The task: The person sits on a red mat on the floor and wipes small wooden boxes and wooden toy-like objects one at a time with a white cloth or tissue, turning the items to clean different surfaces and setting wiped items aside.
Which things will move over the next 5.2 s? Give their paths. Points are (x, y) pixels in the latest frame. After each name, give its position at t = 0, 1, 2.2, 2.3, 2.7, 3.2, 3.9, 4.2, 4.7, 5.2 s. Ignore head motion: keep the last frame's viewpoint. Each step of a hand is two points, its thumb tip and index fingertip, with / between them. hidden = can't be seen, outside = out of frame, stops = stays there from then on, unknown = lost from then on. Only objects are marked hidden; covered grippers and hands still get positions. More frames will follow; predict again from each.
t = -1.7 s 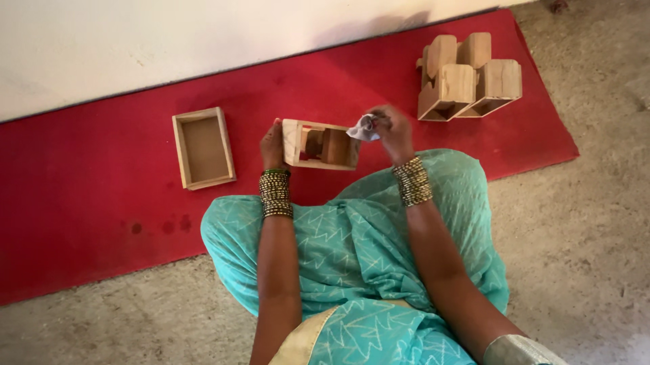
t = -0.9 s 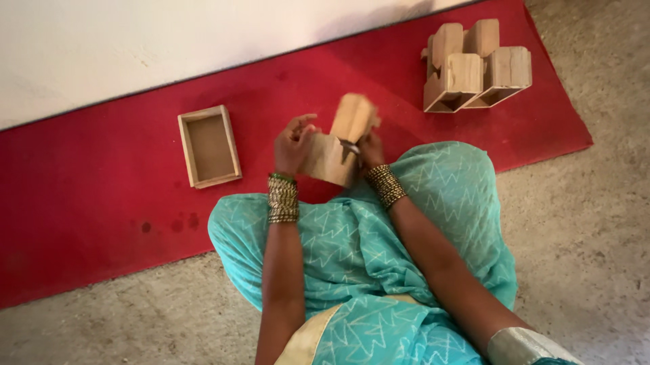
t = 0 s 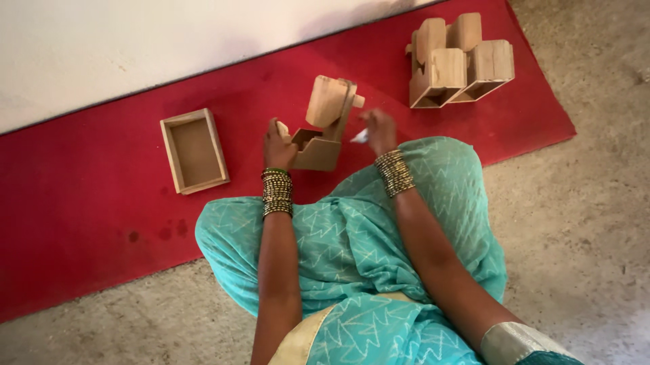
wooden toy tractor: (321, 127) (340, 166) (324, 131) (317, 123) (341, 114) (336, 112) (388, 77) (419, 75) (429, 72) (426, 71)
shallow open wooden box: (194, 151) (194, 151) (194, 151) (194, 151) (194, 151) (194, 151) (194, 151) (194, 151) (194, 151) (241, 147)
white wiping cloth: (361, 136) hidden (366, 135) (368, 134) (373, 129) (341, 166) (384, 111) (410, 100) (427, 96) (415, 108)
left hand: (294, 136)/(275, 110) (314, 157)/(321, 124) (305, 140)/(280, 108) (305, 132)/(274, 116) (336, 137)/(318, 102) (337, 156)/(327, 118) (343, 166)/(349, 132) (337, 168)/(342, 136) (267, 141)/(231, 132) (289, 151)/(278, 153)
right hand: (358, 113)/(361, 115) (345, 152)/(344, 148) (369, 102)/(359, 101) (360, 111)/(345, 113) (374, 98)/(371, 108) (337, 135)/(329, 146) (396, 82)/(392, 75) (426, 76)/(422, 68) (442, 69)/(438, 64) (435, 70)/(427, 79)

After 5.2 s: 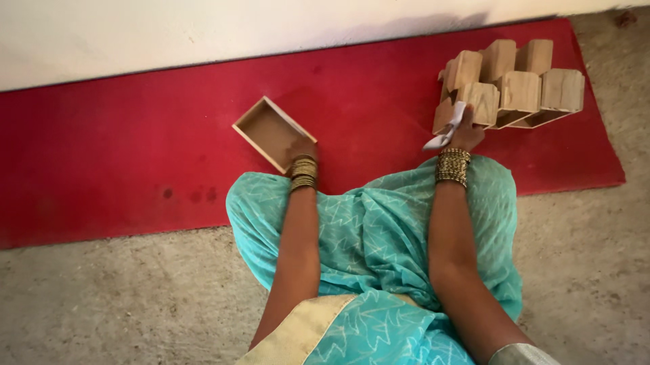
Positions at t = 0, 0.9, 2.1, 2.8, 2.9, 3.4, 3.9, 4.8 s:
shallow open wooden box: (273, 134) (358, 139) (370, 141) (386, 147) (383, 149) (367, 150) (370, 151) (376, 154)
white wiping cloth: (448, 127) (422, 139) (359, 144) (367, 129) (353, 134) (368, 131) (383, 128) hidden
left hand: (317, 145)/(305, 145) (318, 114)/(327, 110) (339, 122)/(347, 126) (359, 136)/(360, 136) (354, 135)/(355, 138) (327, 120)/(338, 134) (336, 126)/(343, 136) (334, 128)/(338, 141)
right hand: (475, 92)/(466, 100) (457, 113)/(463, 114) (357, 129)/(384, 98) (378, 114)/(365, 107) (352, 127)/(342, 122) (428, 107)/(411, 103) (402, 114)/(396, 103) (341, 134)/(350, 142)

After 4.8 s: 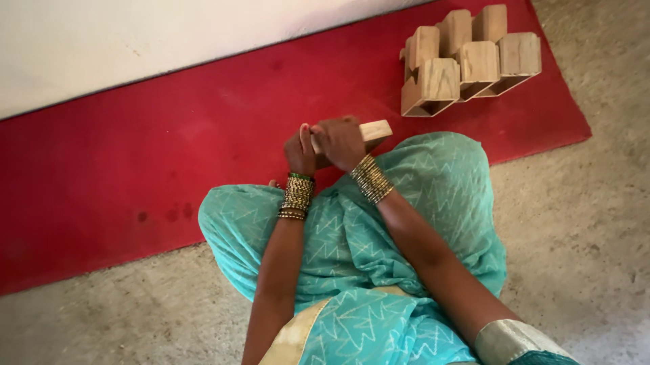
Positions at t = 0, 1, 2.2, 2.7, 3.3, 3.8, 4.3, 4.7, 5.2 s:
shallow open wooden box: (351, 143) (367, 134) (356, 121) (354, 123) (334, 121) (341, 123) (337, 127) (365, 134) (352, 126)
white wiping cloth: hidden hidden hidden (378, 108) hidden hidden hidden hidden (338, 124)
left hand: (304, 122)/(311, 134) (365, 153)/(353, 123) (353, 140)/(341, 109) (352, 140)/(345, 110) (334, 133)/(318, 110) (331, 137)/(314, 118) (329, 140)/(316, 108) (358, 153)/(348, 120) (345, 145)/(338, 128)
right hand: (312, 128)/(323, 135) (359, 96)/(374, 109) (361, 90)/(357, 100) (372, 82)/(366, 98) (333, 96)/(323, 91) (316, 111)/(307, 90) (357, 95)/(363, 116) (358, 99)/(371, 114) (338, 105)/(332, 105)

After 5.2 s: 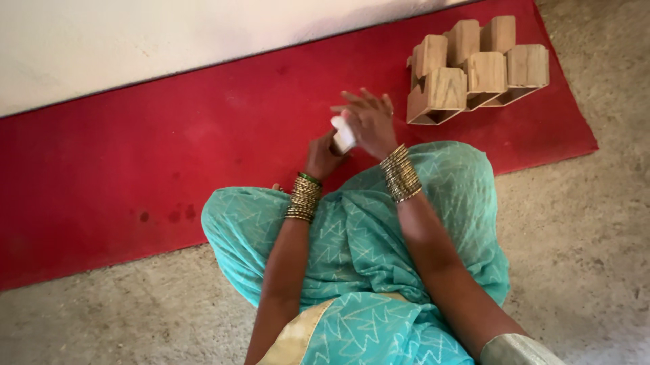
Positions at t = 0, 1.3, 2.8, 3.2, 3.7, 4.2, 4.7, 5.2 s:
shallow open wooden box: (357, 134) (334, 124) (340, 126) (342, 123) (350, 131) (330, 127) (336, 130) (329, 125)
white wiping cloth: (343, 132) hidden (365, 106) (340, 119) (319, 136) (337, 139) (346, 144) (309, 164)
left hand: (350, 153)/(343, 136) (318, 126)/(311, 115) (309, 122)/(302, 113) (300, 120)/(294, 110) (305, 124)/(304, 111) (294, 119)/(288, 112) (303, 121)/(296, 111) (294, 119)/(286, 110)
right hand: (344, 114)/(338, 113) (322, 131)/(328, 97) (354, 111)/(367, 103) (353, 126)/(347, 110) (321, 144)/(320, 137) (337, 136)/(332, 147) (351, 136)/(347, 130) (313, 166)/(313, 165)

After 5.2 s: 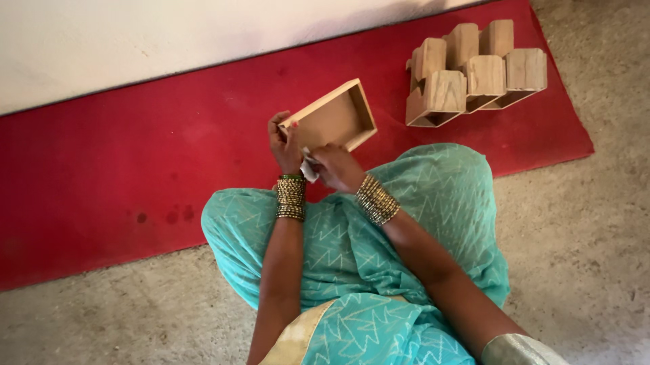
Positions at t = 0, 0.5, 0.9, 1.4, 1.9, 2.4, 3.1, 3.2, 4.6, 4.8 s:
wooden toy tractor: (436, 83) (436, 83) (436, 83) (436, 83) (436, 83) (436, 83) (436, 83) (436, 83) (395, 92) (343, 109)
shallow open wooden box: (329, 126) (337, 143) (342, 149) (351, 132) (345, 132) (340, 133) (314, 121) (302, 119) (233, 136) (233, 136)
white wiping cloth: (309, 165) (353, 112) (367, 114) (392, 100) (328, 128) (367, 111) (367, 132) (368, 132) (402, 89) (340, 117)
left hand: (294, 119)/(287, 111) (314, 123)/(306, 111) (323, 131)/(314, 111) (328, 138)/(320, 121) (345, 143)/(326, 122) (343, 139)/(321, 114) (307, 135)/(303, 138) (294, 133)/(287, 136) (305, 119)/(267, 114) (305, 114)/(279, 104)
right hand: (313, 167)/(313, 166) (355, 122)/(352, 103) (370, 111)/(373, 115) (397, 110)/(397, 92) (342, 132)/(333, 120) (375, 114)/(376, 95) (370, 128)/(359, 126) (371, 129)/(359, 127) (402, 106)/(398, 75) (354, 132)/(341, 105)

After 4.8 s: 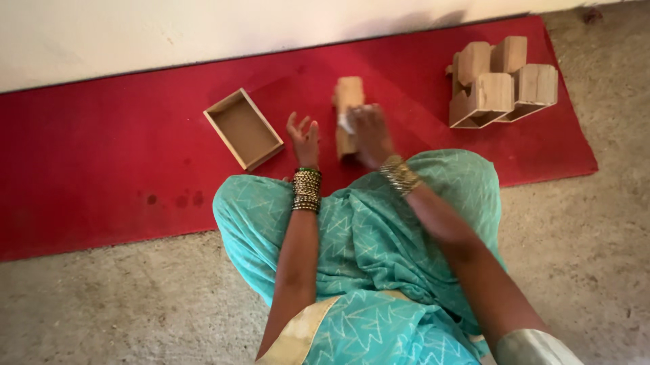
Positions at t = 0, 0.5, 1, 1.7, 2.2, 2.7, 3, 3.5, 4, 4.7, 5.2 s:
wooden toy tractor: (350, 114) (345, 121) (346, 122) (348, 104) (348, 119) (317, 125) (315, 126) (348, 128) (361, 145) (337, 122) (355, 118)
white wiping cloth: (347, 121) hidden hidden hidden (357, 131) (313, 162) (338, 143) (380, 111) (387, 113) (360, 145) (386, 134)
left hand: (315, 114)/(291, 104) (334, 127)/(323, 102) (373, 148)/(361, 122) (366, 97)/(349, 82) (348, 122)/(338, 130) (302, 114)/(280, 117) (307, 128)/(279, 126) (333, 134)/(320, 114) (344, 150)/(346, 130) (334, 132)/(313, 113) (332, 114)/(308, 101)
right hand: (359, 136)/(349, 109) (351, 159)/(341, 136) (348, 157)/(346, 130) (361, 89)/(344, 96) (362, 127)/(355, 123) (317, 159)/(307, 139) (350, 138)/(341, 123) (388, 102)/(382, 96) (390, 90)/(386, 101) (351, 127)/(345, 132) (387, 111)/(378, 114)

